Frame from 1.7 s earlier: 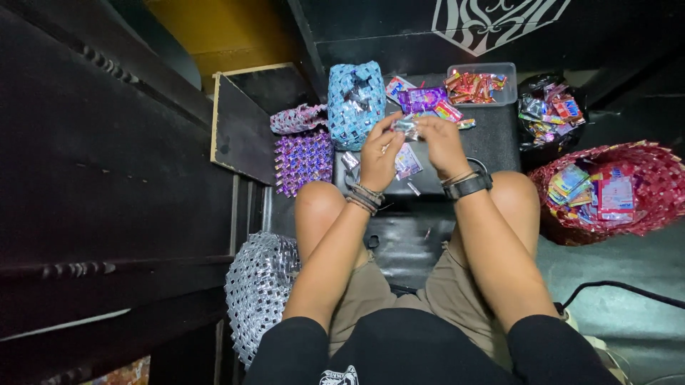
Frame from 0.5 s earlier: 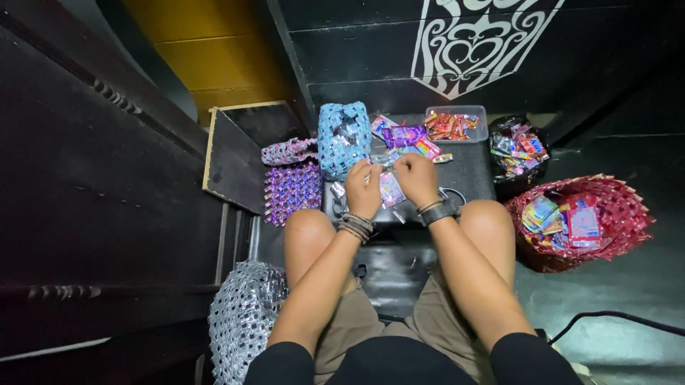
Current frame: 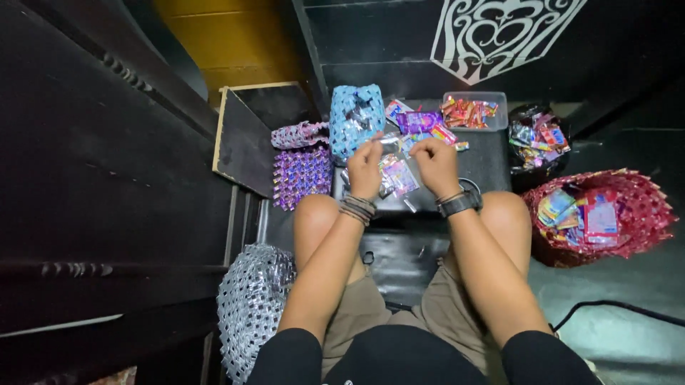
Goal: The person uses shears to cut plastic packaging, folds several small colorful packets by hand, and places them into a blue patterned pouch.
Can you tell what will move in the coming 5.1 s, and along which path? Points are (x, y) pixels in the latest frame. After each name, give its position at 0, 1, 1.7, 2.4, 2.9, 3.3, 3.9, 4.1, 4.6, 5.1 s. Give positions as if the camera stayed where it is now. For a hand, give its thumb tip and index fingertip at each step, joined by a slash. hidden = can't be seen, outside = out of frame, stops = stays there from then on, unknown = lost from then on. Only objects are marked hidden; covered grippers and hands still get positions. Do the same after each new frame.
small silver foil wrapper: (392, 143) (397, 148) (406, 150) (397, 152) (400, 144) (393, 153) (406, 144) stops
left hand: (379, 144)/(385, 143) (395, 151)/(396, 156) (394, 149)/(398, 160) (389, 145)/(390, 162) (388, 144)/(391, 160) (384, 142)/(388, 157) (399, 149)/(398, 159) (399, 149)/(398, 158) (392, 146)/(394, 156) (405, 153)/(392, 151)
right hand: (419, 154)/(411, 155) (400, 153)/(410, 162) (413, 156)/(411, 161) (405, 150)/(407, 159) (391, 155)/(404, 154) (399, 154)/(403, 161) (423, 139)/(420, 155) (407, 151)/(413, 161) (403, 154)/(405, 160) (418, 145)/(417, 160)

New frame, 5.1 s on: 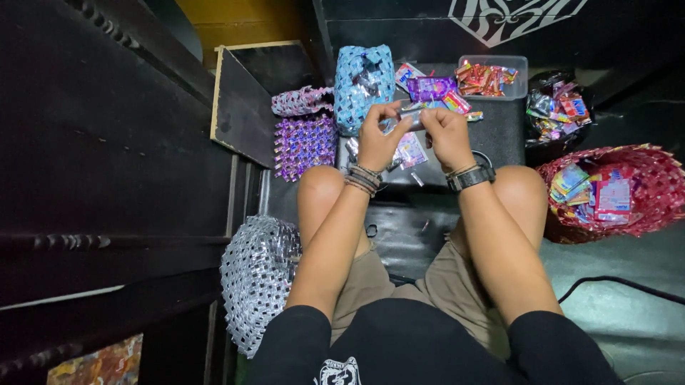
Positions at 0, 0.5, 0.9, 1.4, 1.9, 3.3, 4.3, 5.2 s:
small silver foil wrapper: (412, 112) (401, 119) (396, 133) hidden hidden hidden hidden hidden
pink and white Klin sachet: (410, 151) (410, 151) (410, 151) (407, 138) (412, 137) (420, 115) (424, 121) (422, 108)
left hand: (411, 120)/(397, 118) (391, 128)/(387, 131) (371, 122)/(363, 118) (337, 111)/(338, 111) (359, 109)/(357, 112) (398, 119)/(399, 127) (398, 118)/(402, 113) (397, 113)/(394, 116)
right hand: (425, 111)/(423, 127) (425, 117)/(425, 121) (405, 136)/(405, 133) (405, 146)/(412, 140) (413, 157)/(428, 144) (425, 125)/(423, 128) (427, 122)/(422, 113) (430, 112)/(433, 102)

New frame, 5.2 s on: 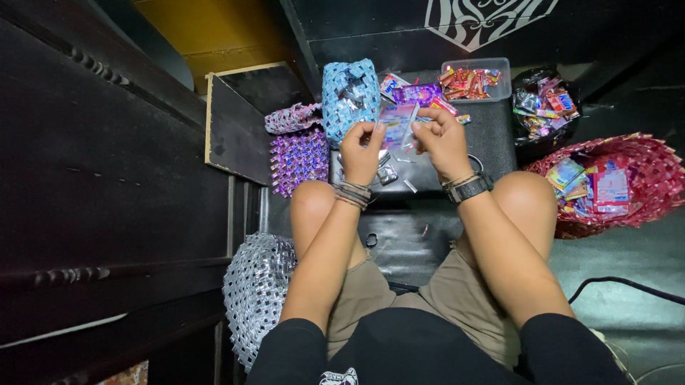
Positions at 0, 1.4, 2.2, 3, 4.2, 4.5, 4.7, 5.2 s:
pink and white Klin sachet: (398, 124) (397, 127) (397, 123) (404, 131) (401, 137) (383, 121) (377, 119) (368, 118)
black-handled shears: (471, 165) (471, 165) (471, 165) (471, 165) (471, 165) (471, 165) (471, 165) (445, 155)
left hand: (383, 127)/(381, 130) (392, 126)/(382, 157) (393, 124)/(383, 153) (402, 133)/(389, 154) (381, 128)/(393, 149) (355, 118)/(372, 137) (353, 118)/(369, 138) (365, 121)/(367, 127)
right hand: (416, 124)/(419, 114) (410, 127)/(419, 113) (418, 123)/(423, 109) (407, 138)/(411, 138) (417, 146)/(413, 158) (462, 104)/(448, 107) (454, 112)/(444, 112) (444, 166)/(462, 153)

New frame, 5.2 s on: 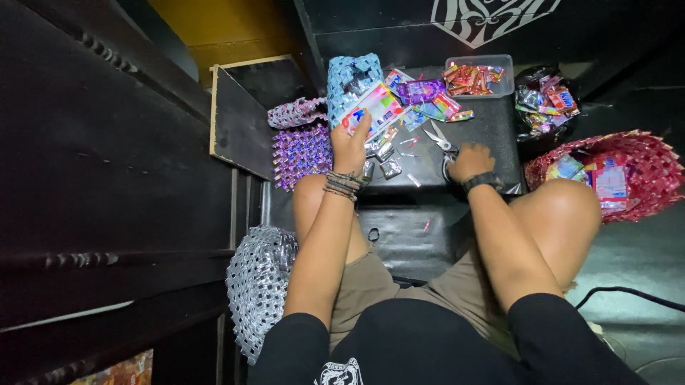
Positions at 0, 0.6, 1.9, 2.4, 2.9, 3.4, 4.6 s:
pink and white Klin sachet: (371, 111) (379, 113) (382, 113) (381, 113) (385, 115) (389, 117) (392, 118)
left hand: (369, 115)/(371, 121) (378, 116)/(379, 126) (394, 124)/(384, 136) (392, 124)/(384, 135) (394, 128)/(386, 130) (397, 130)/(389, 129) (402, 131)/(393, 137)
right hand: (447, 162)/(465, 149) (449, 166)/(460, 146) (434, 160)/(434, 135) stops

